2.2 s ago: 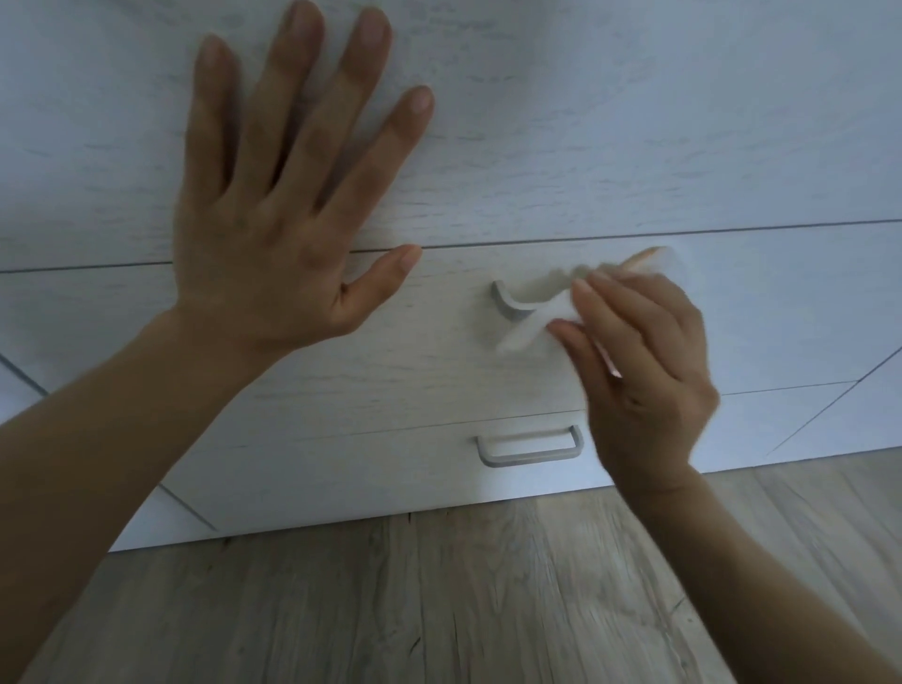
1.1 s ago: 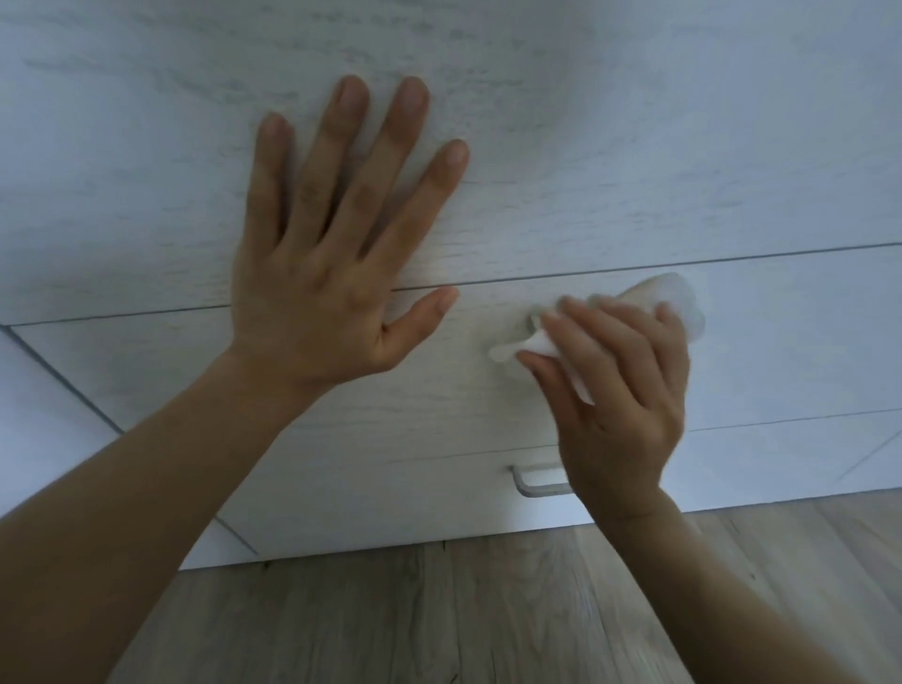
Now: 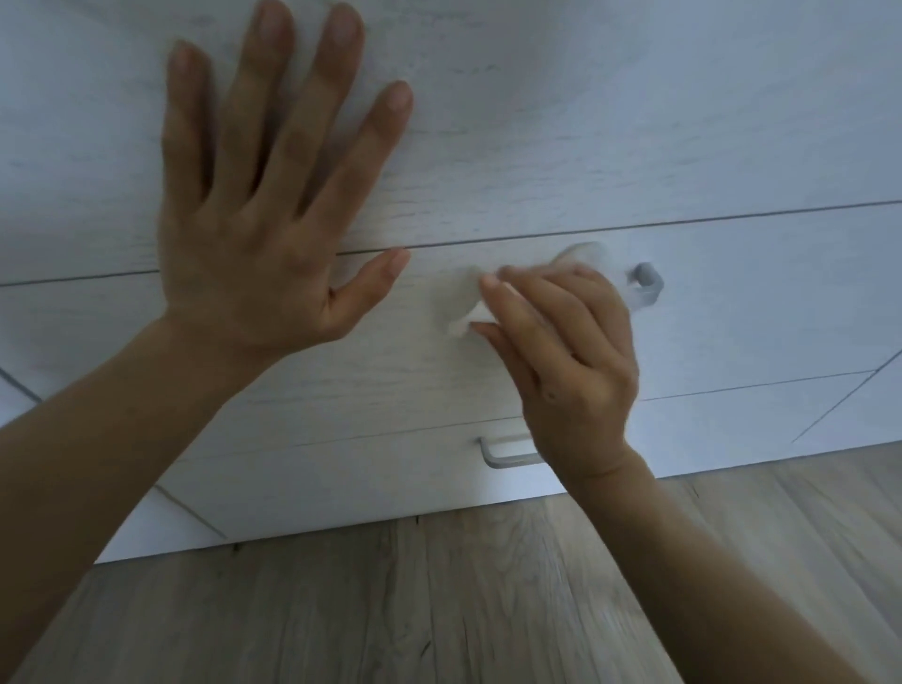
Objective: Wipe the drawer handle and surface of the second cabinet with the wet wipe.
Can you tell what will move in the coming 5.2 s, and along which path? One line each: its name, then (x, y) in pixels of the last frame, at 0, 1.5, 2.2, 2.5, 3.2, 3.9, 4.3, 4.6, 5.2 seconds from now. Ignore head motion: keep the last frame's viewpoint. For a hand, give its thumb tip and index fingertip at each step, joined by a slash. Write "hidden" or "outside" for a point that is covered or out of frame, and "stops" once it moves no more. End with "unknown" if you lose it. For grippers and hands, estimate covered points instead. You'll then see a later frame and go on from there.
white wet wipe: (552, 282) (523, 449) (482, 455) (524, 450) (526, 462) (535, 463) (524, 469) (515, 469) (501, 468)
left hand: (400, 219)/(374, 60) (399, 422)/(394, 345) stops
right hand: (489, 297)/(501, 271) (529, 454)/(529, 430) (482, 455)/(489, 433) (521, 456)/(527, 437) (529, 461)/(540, 449) (540, 463)/(548, 441) (529, 458)/(545, 445) (501, 456)/(517, 450) (482, 454)/(501, 445)

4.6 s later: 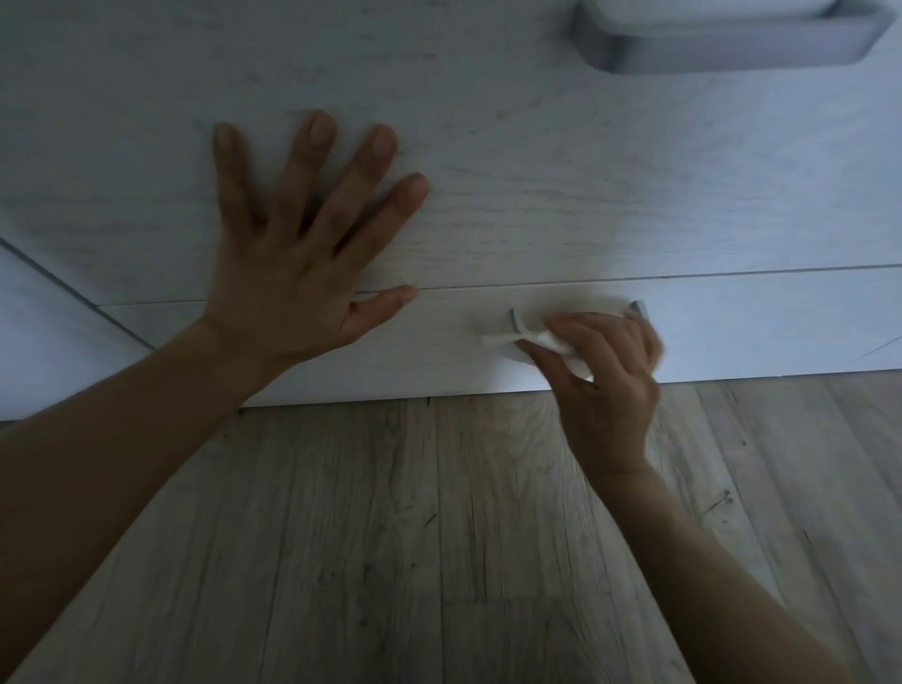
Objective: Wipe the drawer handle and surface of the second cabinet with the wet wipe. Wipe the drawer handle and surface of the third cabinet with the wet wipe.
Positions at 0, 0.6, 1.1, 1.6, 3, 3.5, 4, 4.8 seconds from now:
white wet wipe: (550, 347) (533, 344) (573, 347) (579, 342) (613, 336) hidden hidden hidden
right hand: (535, 329)/(555, 326) (512, 325)/(535, 319) (558, 342)/(577, 316) (566, 337)/(590, 310) (613, 345)/(621, 328) unknown

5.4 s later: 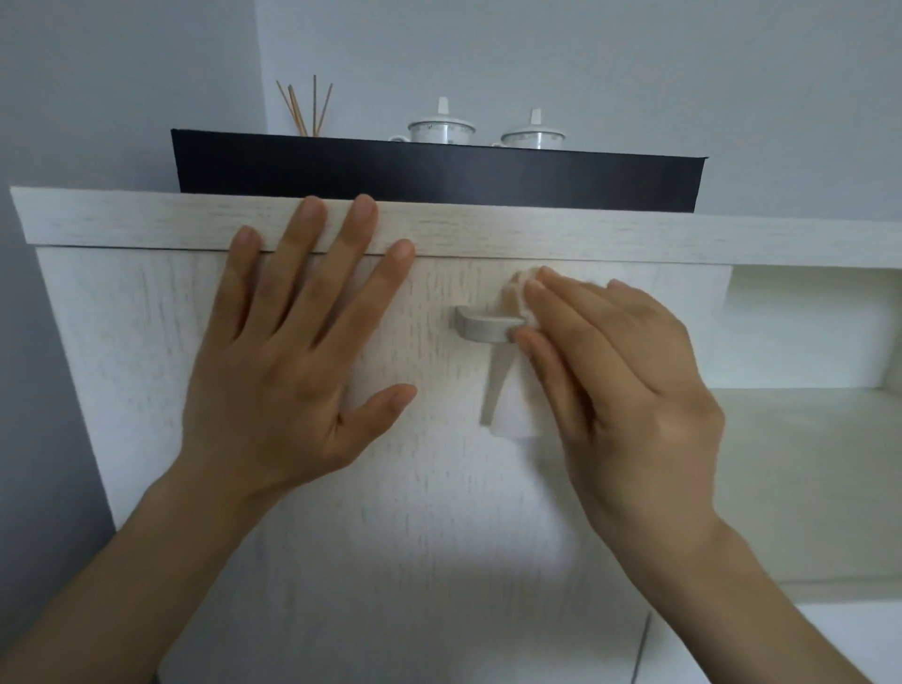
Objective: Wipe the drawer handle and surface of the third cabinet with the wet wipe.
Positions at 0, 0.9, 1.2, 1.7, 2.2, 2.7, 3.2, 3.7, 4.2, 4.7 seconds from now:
white wet wipe: (523, 374) (479, 394) (473, 394) (546, 388) (540, 391) (506, 245) (571, 397) (536, 400) (477, 404) (505, 404)
right hand: (539, 315)/(539, 283) (472, 314)/(485, 285) (461, 322)/(464, 293) (556, 333)/(570, 294) (556, 306)/(564, 294) (520, 86)/(500, 117) (616, 318)/(591, 282) (520, 320)/(525, 282) (464, 320)/(479, 283) (488, 327)/(510, 277)

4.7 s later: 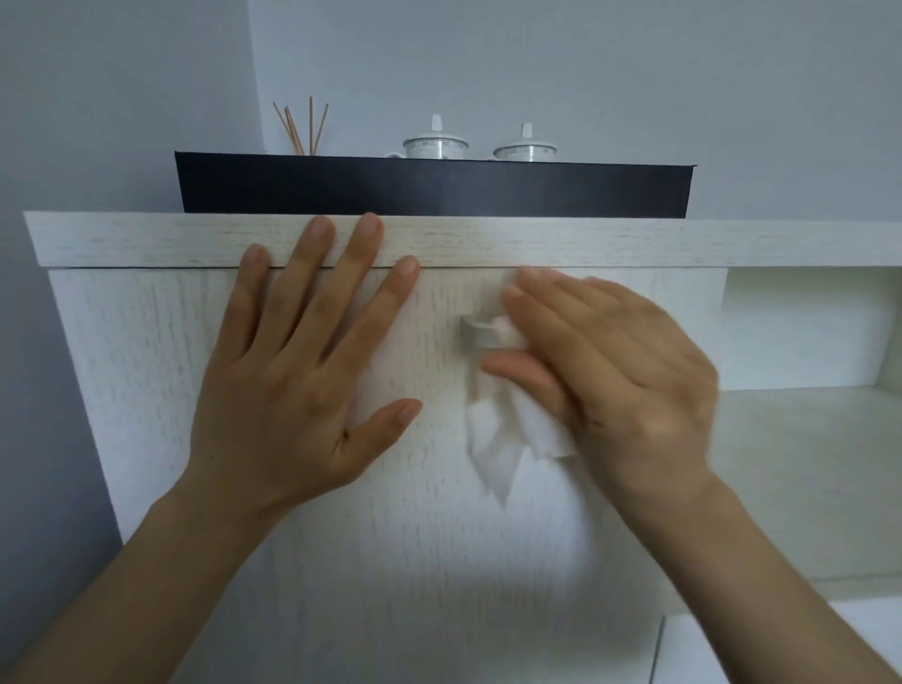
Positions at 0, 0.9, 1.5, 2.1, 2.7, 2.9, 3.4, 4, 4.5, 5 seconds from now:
white wet wipe: (513, 409) (554, 407) (586, 403) (740, 280) hidden hidden hidden hidden hidden hidden
left hand: (421, 369)/(398, 250) (422, 366)/(399, 248) (415, 366)/(395, 248) (411, 385)/(398, 264) unknown
right hand: (493, 334)/(513, 285) (535, 329)/(544, 285) (604, 327)/(595, 290) (835, 243)/(814, 218) unknown

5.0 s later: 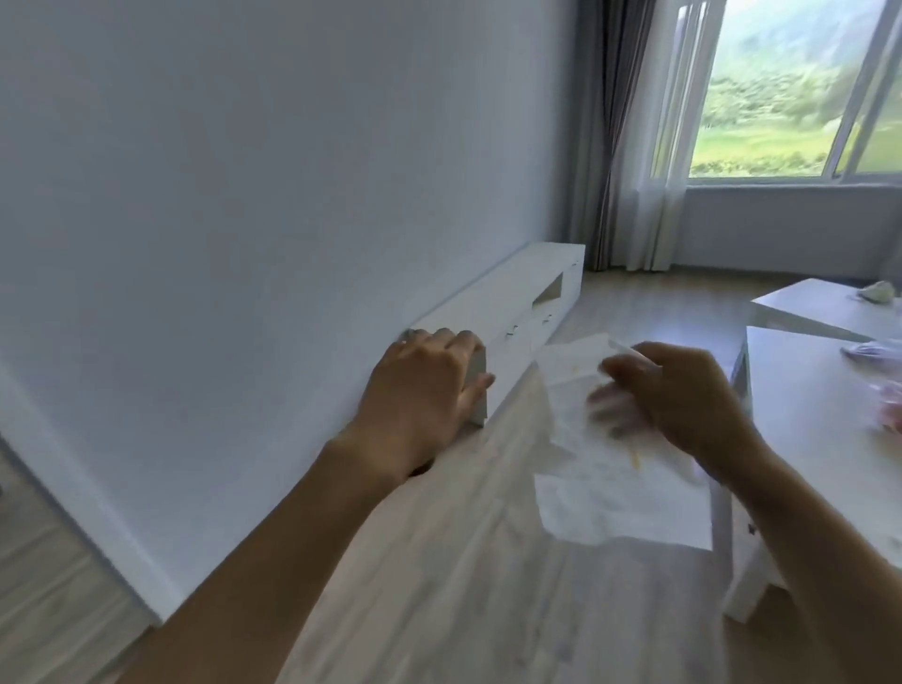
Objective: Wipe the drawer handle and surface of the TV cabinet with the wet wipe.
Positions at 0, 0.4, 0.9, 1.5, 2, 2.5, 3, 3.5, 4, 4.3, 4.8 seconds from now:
white wet wipe: (613, 451) (582, 261) (546, 244) (531, 290) (528, 317) (515, 332) (512, 335) (510, 336) (514, 334) stops
left hand: (500, 362)/(487, 324) (517, 232)/(511, 210) (513, 249)/(502, 245) (518, 288)/(507, 292) (509, 338)/(501, 327) stops
right hand: (606, 356)/(602, 375) (588, 229)/(583, 234) (551, 227)/(546, 228) (530, 281)/(529, 284) (533, 311)/(530, 317) (516, 330)/(513, 329) stops

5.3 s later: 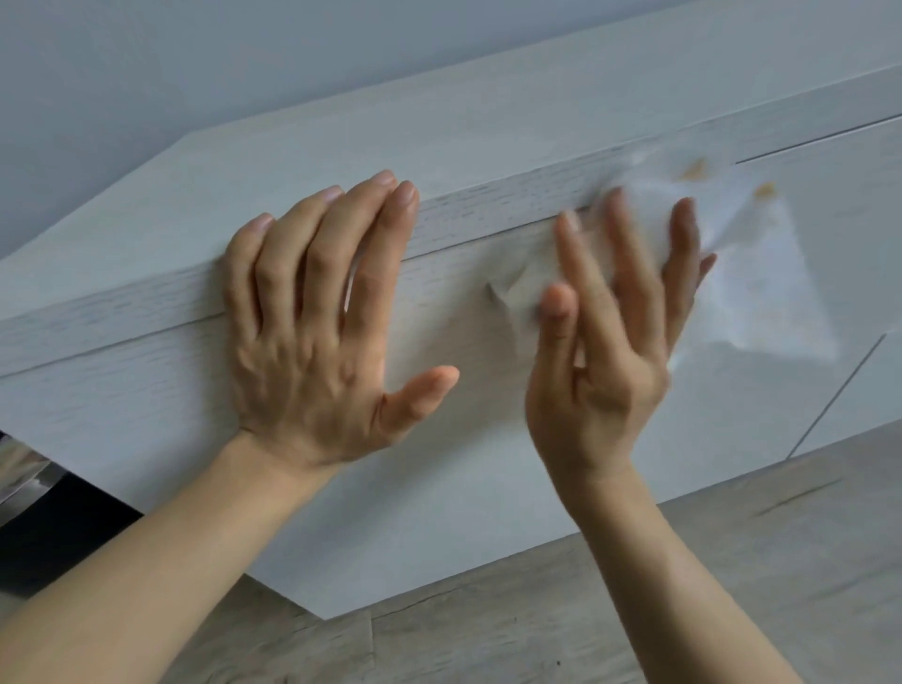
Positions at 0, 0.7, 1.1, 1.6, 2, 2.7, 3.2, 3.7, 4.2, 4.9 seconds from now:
white wet wipe: (691, 268) (645, 257) (625, 287) (703, 261) (695, 245) (635, 267) (626, 278) (564, 282) (576, 278) (564, 286)
right hand: (577, 272)/(577, 217) (561, 264)/(566, 225) (507, 301)/(497, 259) (630, 260)/(617, 232) (607, 255)/(583, 243) (579, 271)/(599, 218) (494, 280)/(514, 235) (517, 262)/(574, 222) (508, 274)/(554, 219) (510, 276)/(574, 223)

